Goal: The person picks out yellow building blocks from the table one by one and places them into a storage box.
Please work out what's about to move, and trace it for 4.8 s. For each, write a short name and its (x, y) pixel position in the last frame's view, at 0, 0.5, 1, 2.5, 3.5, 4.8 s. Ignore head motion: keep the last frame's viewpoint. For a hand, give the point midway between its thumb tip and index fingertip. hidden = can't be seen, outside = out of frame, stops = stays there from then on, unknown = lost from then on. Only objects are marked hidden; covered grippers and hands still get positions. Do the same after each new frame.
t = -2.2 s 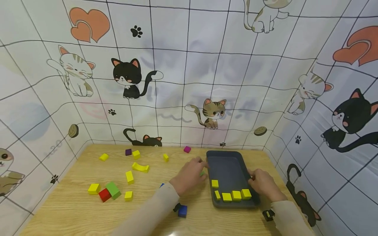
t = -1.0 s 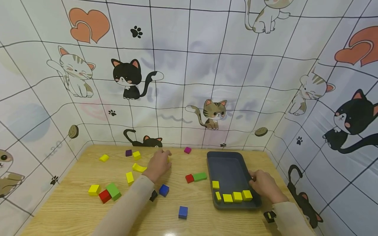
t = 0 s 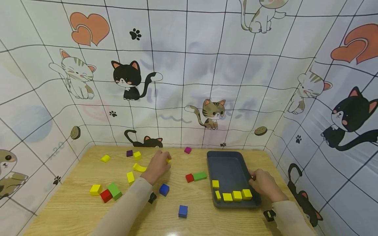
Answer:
small yellow block: (169, 161) (173, 160) (178, 161) (212, 172) (225, 185) (222, 187)
left hand: (172, 162) (176, 162) (183, 163) (217, 174) (230, 185) (197, 169)

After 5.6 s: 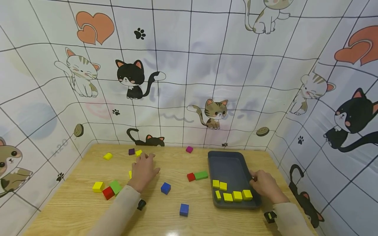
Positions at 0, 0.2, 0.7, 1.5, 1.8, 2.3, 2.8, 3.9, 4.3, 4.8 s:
yellow arch block: (145, 167) (145, 167) (146, 168) (146, 167) (148, 165) (156, 163) (171, 160) (213, 166) (217, 168) (214, 172)
left hand: (159, 162) (153, 163) (148, 165) (145, 166) (147, 165) (157, 164) (173, 159) (215, 164) (218, 165) (218, 168)

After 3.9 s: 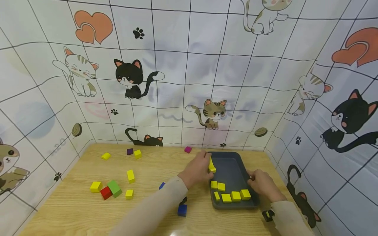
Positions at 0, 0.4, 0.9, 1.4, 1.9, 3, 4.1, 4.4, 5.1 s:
yellow cube: (138, 153) (138, 153) (138, 153) (138, 153) (138, 153) hidden (145, 158) (152, 157) (166, 158)
left hand: (213, 164) (217, 165) (216, 168) (206, 161) (178, 154) (145, 153) (147, 156) (154, 157) (169, 159)

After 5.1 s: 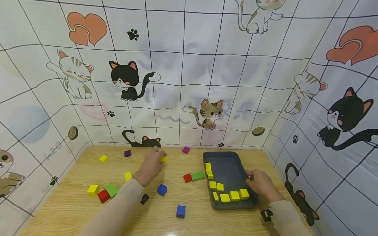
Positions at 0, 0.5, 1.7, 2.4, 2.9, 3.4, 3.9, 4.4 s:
yellow cube: (164, 159) (179, 161) (219, 174) stops
left hand: (166, 160) (182, 162) (223, 174) (223, 176) (207, 169) (174, 167) (146, 174) (135, 179)

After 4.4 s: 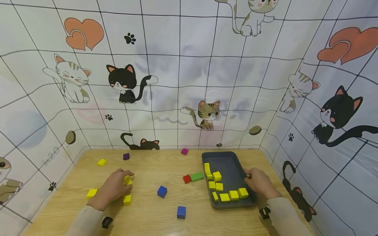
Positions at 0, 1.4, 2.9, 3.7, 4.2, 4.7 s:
yellow rectangular block: (128, 180) (130, 178) (187, 172) (215, 174) (227, 177) (228, 181)
left hand: (134, 181) (136, 180) (193, 174) (221, 176) (231, 178) (233, 183)

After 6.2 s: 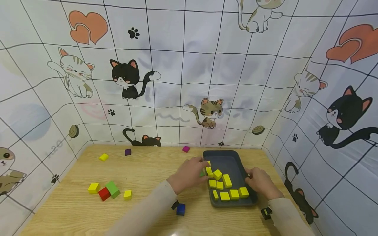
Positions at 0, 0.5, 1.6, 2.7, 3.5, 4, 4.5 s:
small yellow cube: (128, 194) (128, 194) hidden (133, 191) (140, 183) (149, 175) (169, 170)
left hand: (211, 173) (192, 173) (153, 183) (140, 193) (146, 184) (157, 176) (175, 171)

